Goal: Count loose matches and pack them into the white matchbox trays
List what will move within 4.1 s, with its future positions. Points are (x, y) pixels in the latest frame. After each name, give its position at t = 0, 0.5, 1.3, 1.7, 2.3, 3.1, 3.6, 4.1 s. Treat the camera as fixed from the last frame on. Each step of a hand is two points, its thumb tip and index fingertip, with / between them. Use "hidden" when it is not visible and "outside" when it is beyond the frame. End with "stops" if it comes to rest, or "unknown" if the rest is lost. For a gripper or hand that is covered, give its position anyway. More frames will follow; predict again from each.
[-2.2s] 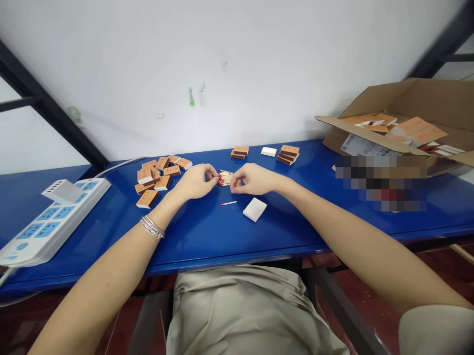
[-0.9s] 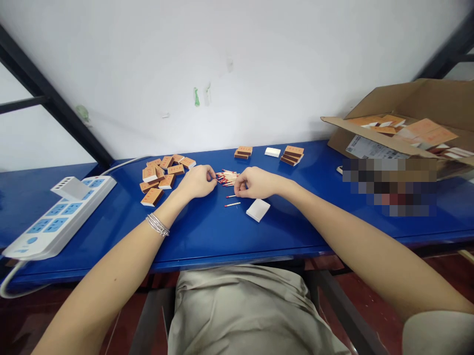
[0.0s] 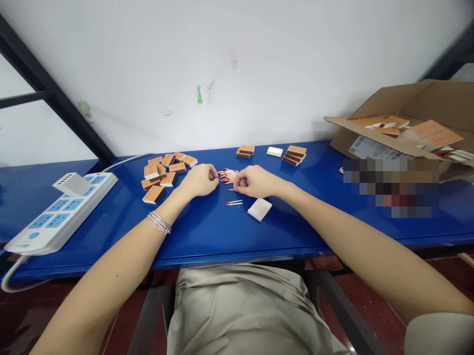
red-tipped wooden match: (233, 189) (236, 200) hidden hidden hidden hidden hidden hidden
red-tipped wooden match: hidden hidden hidden (230, 183) (230, 182) (231, 197) hidden hidden
right hand: (240, 190)/(236, 193) (246, 184)/(240, 184) (239, 196)/(235, 199) (237, 183)/(234, 183) (237, 183)/(233, 184) (241, 194)/(237, 197) (239, 193)/(235, 195) (243, 182)/(237, 180)

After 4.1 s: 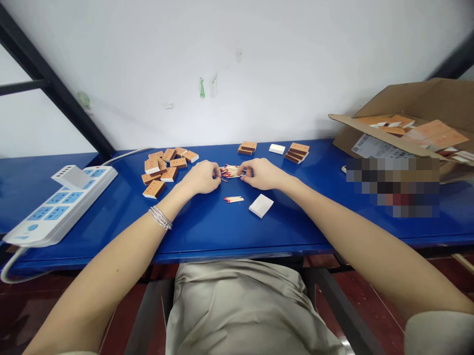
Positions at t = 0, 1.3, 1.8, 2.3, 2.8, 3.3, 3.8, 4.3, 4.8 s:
red-tipped wooden match: (234, 177) (232, 193) hidden hidden hidden hidden hidden hidden hidden
red-tipped wooden match: (223, 179) (221, 179) (225, 182) (230, 197) hidden hidden hidden hidden hidden
right hand: (244, 178)/(238, 176) (244, 191)/(240, 194) (231, 185)/(231, 183) (240, 193)/(238, 197) (245, 177)/(241, 177) (241, 193)/(238, 195) (242, 178)/(237, 179) (236, 182)/(235, 184) (238, 188)/(235, 192)

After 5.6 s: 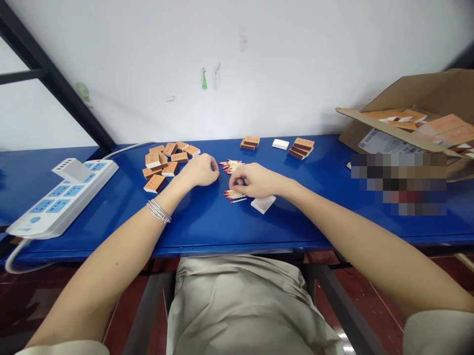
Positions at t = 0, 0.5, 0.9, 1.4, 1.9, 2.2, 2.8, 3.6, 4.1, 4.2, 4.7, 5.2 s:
red-tipped wooden match: hidden hidden hidden hidden hidden hidden hidden hidden (233, 175) (231, 179) (231, 188) hidden
left hand: (215, 174)/(217, 174) (215, 175)/(217, 174) (223, 177)/(224, 178) (229, 183)/(228, 184) (224, 181)/(225, 183) (225, 182)/(227, 184) (223, 179)/(225, 180) (222, 172)/(220, 174) stops
right hand: (238, 189)/(233, 192) (244, 179)/(240, 181) (241, 183)/(236, 185) (241, 182)/(237, 185) (241, 186)/(234, 189) (237, 179)/(234, 179) (239, 186)/(235, 189) (242, 183)/(238, 183) (242, 174)/(238, 175) (241, 178)/(237, 180) (245, 171)/(240, 171) (244, 174)/(239, 175)

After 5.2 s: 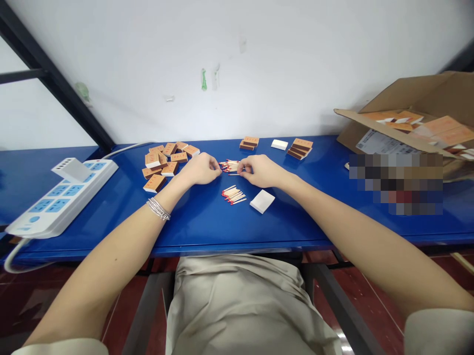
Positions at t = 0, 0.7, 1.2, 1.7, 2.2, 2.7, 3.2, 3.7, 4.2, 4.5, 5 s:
right hand: (243, 174)/(239, 175) (241, 172)/(234, 172) (239, 172)/(234, 172) (235, 177)/(231, 181) (236, 175)/(231, 177) (241, 170)/(238, 172) (234, 181)/(228, 184) (240, 170)/(236, 172) (234, 173)/(231, 176) (239, 169)/(234, 169) (234, 173)/(231, 176)

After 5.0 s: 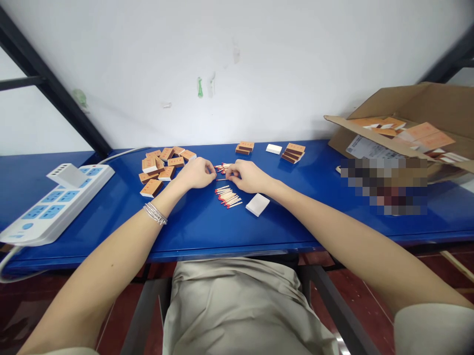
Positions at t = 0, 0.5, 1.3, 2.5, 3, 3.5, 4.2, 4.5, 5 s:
right hand: (231, 177)/(227, 180) (238, 171)/(233, 172) (233, 174)/(230, 178) (227, 178)/(225, 182) (231, 175)/(227, 177) (230, 175)/(227, 178) (240, 170)/(233, 170) stops

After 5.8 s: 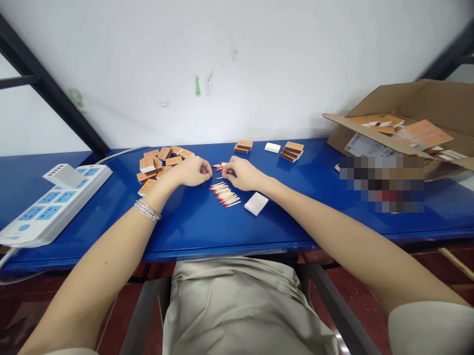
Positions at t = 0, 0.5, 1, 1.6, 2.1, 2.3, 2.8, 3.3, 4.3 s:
left hand: (208, 177)/(210, 178) (211, 180)/(216, 180) (209, 178)/(214, 178) (210, 178)/(216, 178) (210, 178)/(216, 178) (208, 175)/(214, 175) (207, 175)/(213, 175) (207, 176)/(214, 175) (218, 178)/(217, 179)
right hand: (227, 175)/(224, 178) (236, 169)/(232, 169) (232, 170)/(230, 172) (232, 170)/(228, 172) (234, 170)/(230, 172) (230, 173)/(226, 176) (234, 170)/(228, 170) (237, 175)/(229, 180) (238, 173)/(229, 171)

